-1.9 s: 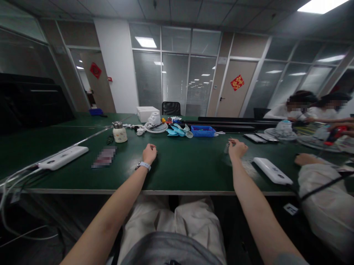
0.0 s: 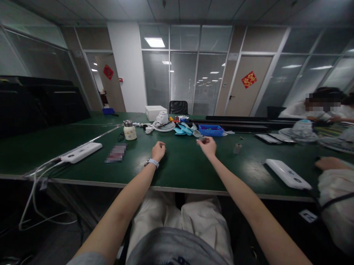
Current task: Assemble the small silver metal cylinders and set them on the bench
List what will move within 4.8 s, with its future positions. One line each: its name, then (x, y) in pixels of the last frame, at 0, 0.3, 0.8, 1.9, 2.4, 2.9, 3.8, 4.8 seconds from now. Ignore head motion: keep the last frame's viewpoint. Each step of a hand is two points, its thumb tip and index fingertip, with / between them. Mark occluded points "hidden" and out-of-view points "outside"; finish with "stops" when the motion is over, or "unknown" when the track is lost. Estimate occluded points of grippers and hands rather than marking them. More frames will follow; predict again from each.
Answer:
small silver metal cylinder: (203, 141) (176, 147) stops
left hand: (163, 146)/(165, 145) (173, 143)/(174, 143) (175, 144)/(176, 145) (175, 141)/(178, 145) (172, 139)/(176, 145) unknown
right hand: (199, 141)/(204, 139) (172, 151)/(176, 147) stops

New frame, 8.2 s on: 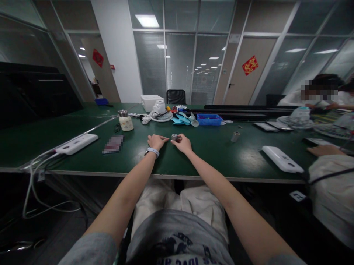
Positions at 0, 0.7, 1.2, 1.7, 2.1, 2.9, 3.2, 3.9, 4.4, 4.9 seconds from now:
small silver metal cylinder: (175, 138) (191, 134) (219, 126) (244, 140) stops
tiny dark screw: (169, 139) (166, 139) (166, 139) (166, 139) (166, 139) (221, 124) (244, 134) (245, 134) hidden hidden
left hand: (169, 138)/(165, 138) (163, 132)/(162, 134) (164, 133)/(163, 135) (161, 134)/(163, 138) (155, 133)/(160, 135) stops
right hand: (172, 141)/(176, 138) (193, 130)/(190, 131) (215, 127)/(219, 124) (241, 141)/(246, 140) (199, 138)/(199, 131) (221, 125)/(222, 125) (245, 134)/(248, 135) (246, 132)/(247, 134) (238, 134)/(245, 131) (234, 133)/(238, 135)

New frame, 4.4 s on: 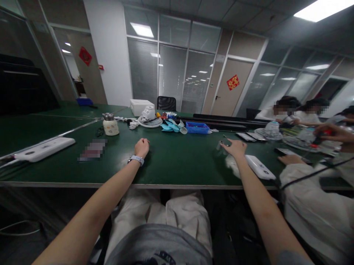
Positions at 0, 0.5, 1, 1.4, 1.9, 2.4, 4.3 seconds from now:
small silver metal cylinder: (220, 146) (220, 145) (171, 142) (166, 144) stops
left hand: (145, 140)/(149, 143) (145, 140)/(149, 143) (155, 139)/(158, 140) (163, 142)/(162, 140) (164, 141)/(162, 141) (161, 137)/(164, 140) unknown
right hand: (223, 143)/(228, 140) (219, 142)/(222, 144) (171, 142)/(174, 140) (161, 145)/(164, 144) (161, 147)/(165, 145) stops

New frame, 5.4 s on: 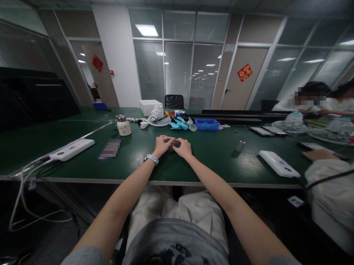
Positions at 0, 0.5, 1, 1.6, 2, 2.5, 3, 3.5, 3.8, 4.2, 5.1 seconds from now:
small silver metal cylinder: (176, 144) (176, 143) (176, 144) (176, 144) (174, 143) (186, 138) (192, 140) (187, 139) (188, 139) (216, 135) (225, 140)
left hand: (173, 139)/(173, 138) (175, 139)/(173, 141) (172, 137)/(174, 139) (175, 140)/(174, 141) (168, 137)/(166, 138) (169, 145)/(166, 145) stops
right hand: (172, 145)/(175, 143) (171, 145)/(175, 143) (172, 146)/(175, 143) (171, 146)/(175, 143) (170, 146)/(174, 143) (189, 135)/(186, 137) (194, 136)/(188, 136) (191, 135)/(187, 136) (187, 137)/(188, 135) (214, 137)/(217, 130) (223, 139)/(234, 131)

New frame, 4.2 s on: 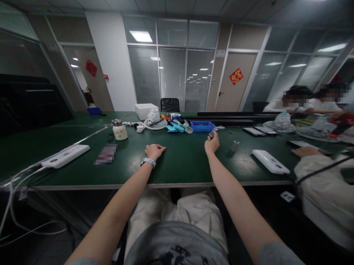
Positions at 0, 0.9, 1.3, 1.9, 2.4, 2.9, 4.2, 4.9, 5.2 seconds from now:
small silver metal cylinder: (211, 136) (220, 141) (225, 143) stops
small silver metal cylinder: (235, 146) (235, 146) (235, 146) (235, 146) hidden hidden (171, 143) (173, 144) (177, 145)
left hand: (166, 147)/(163, 149) (165, 145)/(163, 148) (152, 140)/(153, 142) (155, 141)/(155, 143) (156, 142)/(156, 143) (156, 142)/(156, 144) (168, 141)/(168, 141) (163, 140)/(162, 141) (164, 144)/(162, 145)
right hand: (209, 139)/(213, 132) (218, 139)/(228, 132) (163, 148)/(165, 147) (203, 134)/(203, 134) (229, 137)/(228, 138) (232, 139)/(234, 137) (167, 148)/(171, 138) (169, 149)/(174, 139) (172, 148)/(177, 140)

